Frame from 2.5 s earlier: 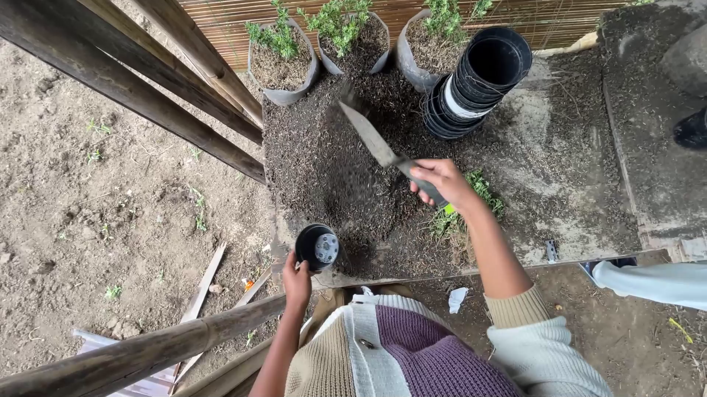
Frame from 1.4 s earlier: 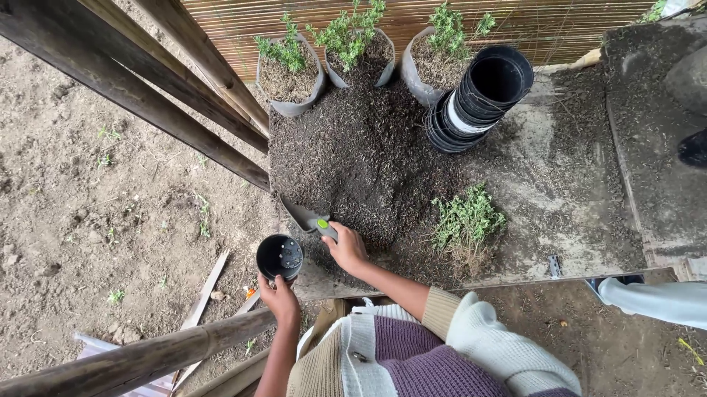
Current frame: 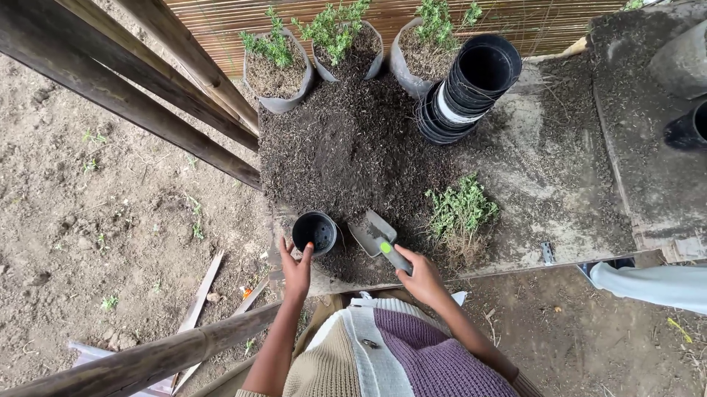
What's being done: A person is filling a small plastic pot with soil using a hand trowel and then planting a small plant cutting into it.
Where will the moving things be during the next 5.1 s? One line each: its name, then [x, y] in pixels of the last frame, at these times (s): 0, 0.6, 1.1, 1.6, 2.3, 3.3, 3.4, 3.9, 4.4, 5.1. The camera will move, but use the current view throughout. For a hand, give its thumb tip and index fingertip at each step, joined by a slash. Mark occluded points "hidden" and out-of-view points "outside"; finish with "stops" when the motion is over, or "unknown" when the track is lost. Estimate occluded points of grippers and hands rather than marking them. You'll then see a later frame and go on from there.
small black plastic pot: [315, 234] [314, 232] [314, 230] [313, 233] [303, 229] [294, 232] [292, 230] [290, 230] [309, 235] [336, 234]
grey hand trowel with green accents: [381, 243] [387, 237] [386, 234] [351, 232] [379, 257] [378, 249] [378, 257] [354, 230] [357, 209] [407, 246]
left hand: [310, 245]/[281, 239] [308, 242]/[290, 224] [332, 243]/[283, 225] [330, 250]/[293, 222] [311, 249]/[273, 228] [292, 250]/[272, 233] [288, 249]/[268, 232] [287, 248]/[266, 231] [306, 253]/[287, 233] [328, 252]/[314, 228]
right hand: [397, 278]/[394, 252] [407, 268]/[402, 244] [414, 270]/[404, 243] [391, 259]/[367, 241] [403, 282]/[394, 261] [409, 264]/[400, 251] [407, 274]/[399, 258] [375, 250]/[369, 234] [384, 224]/[377, 212] [440, 263]/[432, 248]

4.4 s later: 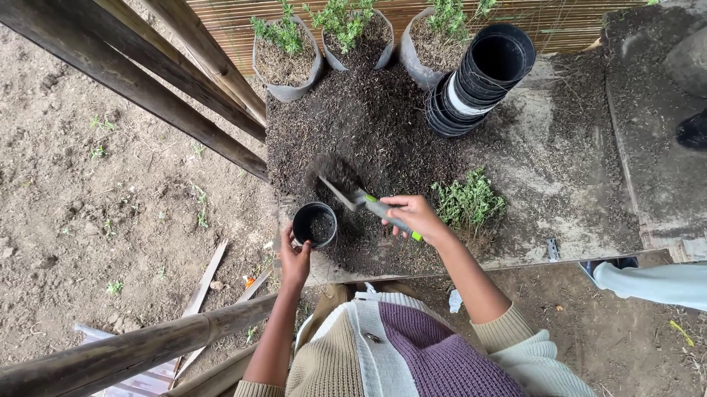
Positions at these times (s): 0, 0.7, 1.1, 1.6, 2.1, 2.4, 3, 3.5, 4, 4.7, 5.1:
small black plastic pot: [315, 225] [342, 224] [348, 220] stops
grey hand trowel with green accents: [365, 200] [413, 237] [410, 230] [411, 211] [411, 214] [415, 217] [397, 224] [417, 232] [408, 224] [399, 231] [408, 228]
left hand: [311, 243]/[293, 222] [333, 242]/[321, 217] [341, 234]/[327, 212] [331, 234]/[309, 214] [375, 303]/[383, 298] [388, 285]/[394, 278] [339, 257]/[332, 263] [335, 245]/[333, 241] [329, 238]/[322, 225] [337, 236]/[327, 216] [333, 231]/[328, 221]
right hand: [391, 215]/[384, 203] [446, 255]/[438, 240] [438, 249]/[430, 233] [437, 238]/[434, 219] [435, 240]/[436, 226] [442, 245]/[441, 226] [434, 252]/[425, 233] [438, 268]/[438, 253] [428, 259]/[428, 244] [428, 269]/[427, 247] [433, 267]/[434, 247]

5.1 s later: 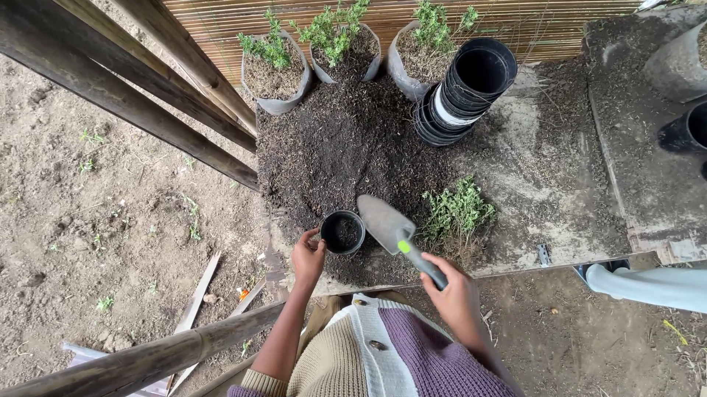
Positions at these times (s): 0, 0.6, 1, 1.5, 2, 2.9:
grey hand trowel with green accents: [398, 238] [397, 232] [400, 239] [395, 243] [395, 232] [388, 249]
right hand: [424, 277]/[425, 257] [416, 267]/[416, 250] [425, 278]/[425, 260] [421, 281]/[421, 261] [413, 264]/[418, 246] [420, 284]/[414, 264]

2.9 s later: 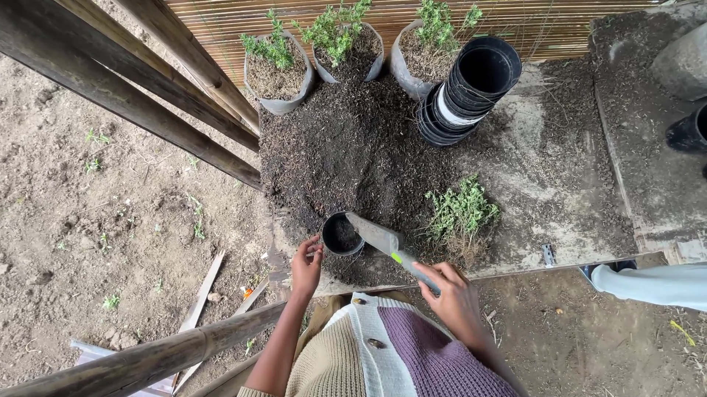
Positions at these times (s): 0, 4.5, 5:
grey hand trowel with green accents: [390, 249] [380, 227] [380, 227]
left hand: [321, 252]/[318, 237] [262, 284]/[262, 281] [322, 244]/[317, 231]
right hand: [422, 284]/[416, 264] [465, 347]/[462, 342] [391, 252]/[402, 219]

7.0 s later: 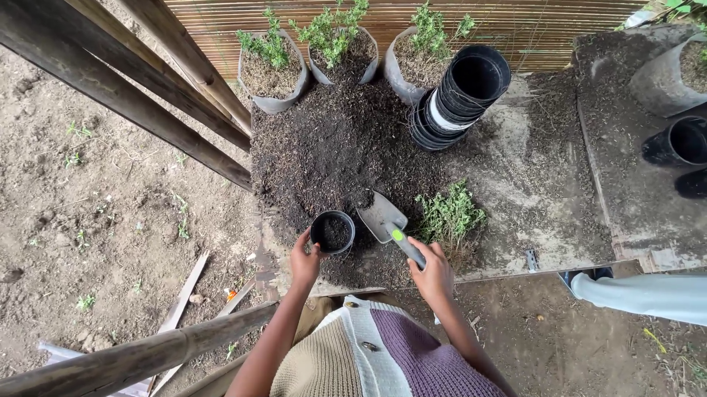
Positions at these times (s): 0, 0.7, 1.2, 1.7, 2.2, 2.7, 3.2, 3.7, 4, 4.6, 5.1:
grey hand trowel with green accents: [392, 228] [394, 238] [402, 266] [396, 249] [390, 242] [404, 268] [387, 251] [387, 245] [387, 247] [393, 248] [400, 244]
left hand: [315, 242]/[310, 227] [320, 244]/[310, 226] [312, 253]/[304, 232] [344, 295]/[354, 297] [308, 259]/[311, 257] [321, 248]/[311, 231] [317, 250]/[312, 233] [317, 244]/[309, 228] [315, 244]/[308, 228] [333, 253]/[312, 229] [332, 253]/[311, 228]
right hand: [410, 262]/[409, 242] [422, 273]/[416, 250] [429, 296]/[425, 272] [421, 279]/[419, 256] [423, 272]/[413, 255] [427, 303]/[426, 284] [402, 283]/[406, 265] [401, 280]/[404, 265] [402, 282]/[405, 266] [415, 286]/[417, 264] [421, 284]/[424, 262]

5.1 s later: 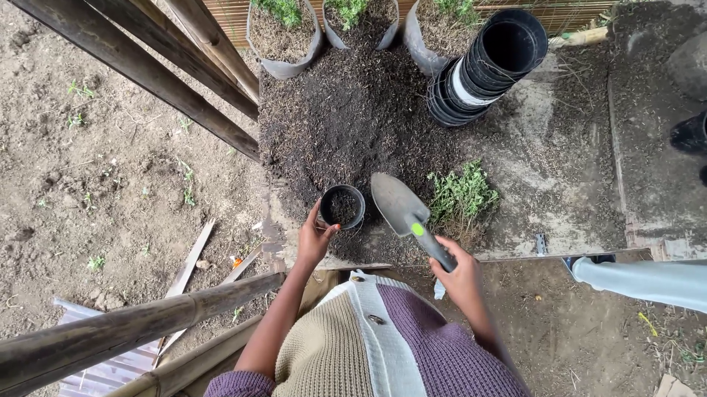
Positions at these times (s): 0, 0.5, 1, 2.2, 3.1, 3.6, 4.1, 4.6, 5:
grey hand trowel with green accents: [412, 222] [396, 228] [395, 216] [417, 234] [396, 218] [396, 227] [415, 254] [409, 220] [430, 218]
right hand: [430, 263]/[434, 241] [407, 263]/[412, 246] [408, 254]/[412, 236] [433, 276]/[437, 257] [413, 257]/[415, 238] [426, 263]/[423, 244] [430, 292]/[437, 274] [425, 259]/[427, 240] [438, 249]/[443, 234]

